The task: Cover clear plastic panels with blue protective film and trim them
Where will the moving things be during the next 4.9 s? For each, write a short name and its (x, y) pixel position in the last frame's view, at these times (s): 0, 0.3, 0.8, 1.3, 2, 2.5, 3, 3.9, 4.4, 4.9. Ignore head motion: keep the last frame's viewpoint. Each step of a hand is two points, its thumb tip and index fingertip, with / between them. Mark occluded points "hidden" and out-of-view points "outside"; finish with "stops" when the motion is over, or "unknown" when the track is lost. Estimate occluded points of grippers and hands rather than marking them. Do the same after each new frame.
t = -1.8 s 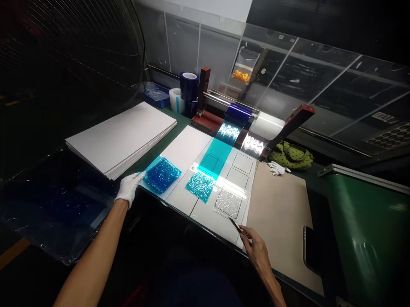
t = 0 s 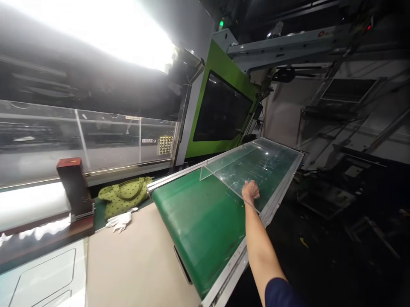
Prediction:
clear plastic panel: hidden (235, 181) (172, 209) hidden hidden hidden hidden hidden hidden hidden
clear plastic panel: hidden (260, 189) (206, 192) hidden hidden hidden hidden hidden hidden hidden
right hand: (245, 183)/(250, 183) (244, 180)/(247, 180) (183, 189)/(179, 192) unknown

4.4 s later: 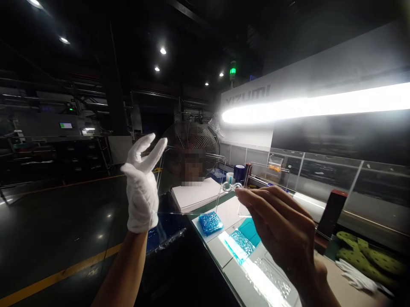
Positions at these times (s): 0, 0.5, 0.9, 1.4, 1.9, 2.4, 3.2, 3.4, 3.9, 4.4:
clear plastic panel: (191, 182) (225, 158) (255, 148) (284, 141) (257, 200) (250, 273) (235, 276) (240, 277) (236, 279) (240, 279)
clear plastic panel: (269, 209) (323, 199) (353, 194) outside (361, 289) outside outside outside outside outside
clear curly plastic sprue: (231, 187) (259, 178) (283, 176) (313, 175) (294, 229) (272, 286) (253, 287) (253, 284) (254, 290) (259, 292)
right hand: (245, 202)/(235, 197) (281, 197)/(273, 191) (310, 198)/(305, 190) (353, 200)/(346, 190) (318, 245)/(308, 243) (284, 297)/(277, 300) outside/(290, 276) outside/(290, 280) outside/(279, 255) outside/(298, 269)

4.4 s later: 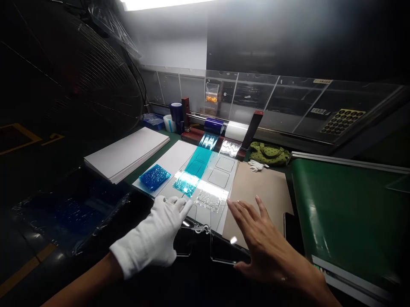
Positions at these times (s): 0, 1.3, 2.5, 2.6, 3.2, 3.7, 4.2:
craft knife: hidden (241, 214) outside outside outside (266, 233) (264, 226)
clear plastic panel: (182, 232) (186, 224) outside outside outside (195, 256) (210, 244)
clear plastic panel: (227, 237) (247, 189) stops
clear curly plastic sprue: (201, 229) (234, 179) hidden hidden hidden hidden hidden
left hand: (178, 251)/(193, 199) (197, 226)/(190, 199) outside/(252, 263) outside/(254, 266) outside/(268, 269) (209, 246)/(214, 228) (200, 213)/(234, 231)
right hand: (238, 261)/(232, 200) (241, 203)/(244, 206) outside/(234, 299) outside/(236, 305) outside (261, 231)/(254, 220) (212, 268)/(223, 212)

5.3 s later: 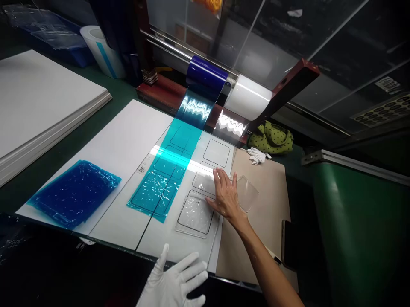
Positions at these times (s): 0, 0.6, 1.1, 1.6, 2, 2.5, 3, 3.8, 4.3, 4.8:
clear plastic panel: (247, 193) (247, 193) (250, 189) (254, 303) outside outside outside outside outside outside
clear curly plastic sprue: hidden hidden (233, 180) outside outside outside outside outside outside hidden
left hand: (167, 246)/(200, 254) (165, 237)/(197, 245) (168, 249)/(200, 250) outside/(231, 264) outside outside unknown
right hand: (208, 192)/(213, 170) (212, 189)/(220, 167) (240, 178)/(237, 179) outside outside outside unknown

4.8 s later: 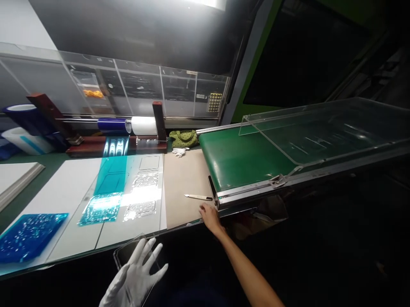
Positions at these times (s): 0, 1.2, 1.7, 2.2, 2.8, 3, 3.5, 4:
craft knife: (199, 197) (185, 257) (187, 263) (191, 256) (196, 241) (190, 216) (197, 197) (197, 197)
clear plastic panel: (133, 266) (169, 277) (170, 277) (165, 272) (149, 264) (131, 258) (125, 253) (135, 227)
left hand: (121, 257)/(144, 236) outside/(165, 227) outside/(174, 226) (170, 299)/(159, 226) (156, 284)/(133, 228) (142, 276)/(106, 238) (142, 251)/(95, 237) (136, 225)/(115, 211)
right hand: (201, 211)/(200, 211) outside/(179, 272) outside/(187, 279) outside/(186, 265) (182, 247)/(191, 252) (192, 220)/(187, 218) (165, 237)/(166, 205) (144, 246)/(142, 210)

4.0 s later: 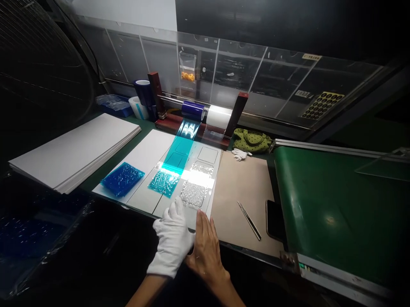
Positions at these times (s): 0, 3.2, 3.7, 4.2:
craft knife: (249, 220) (208, 183) (211, 208) (203, 209)
clear plastic panel: (189, 226) (208, 157) stops
right hand: (190, 247)/(199, 213) (216, 183)/(211, 186) (218, 211)/(216, 211) (207, 213)/(208, 215)

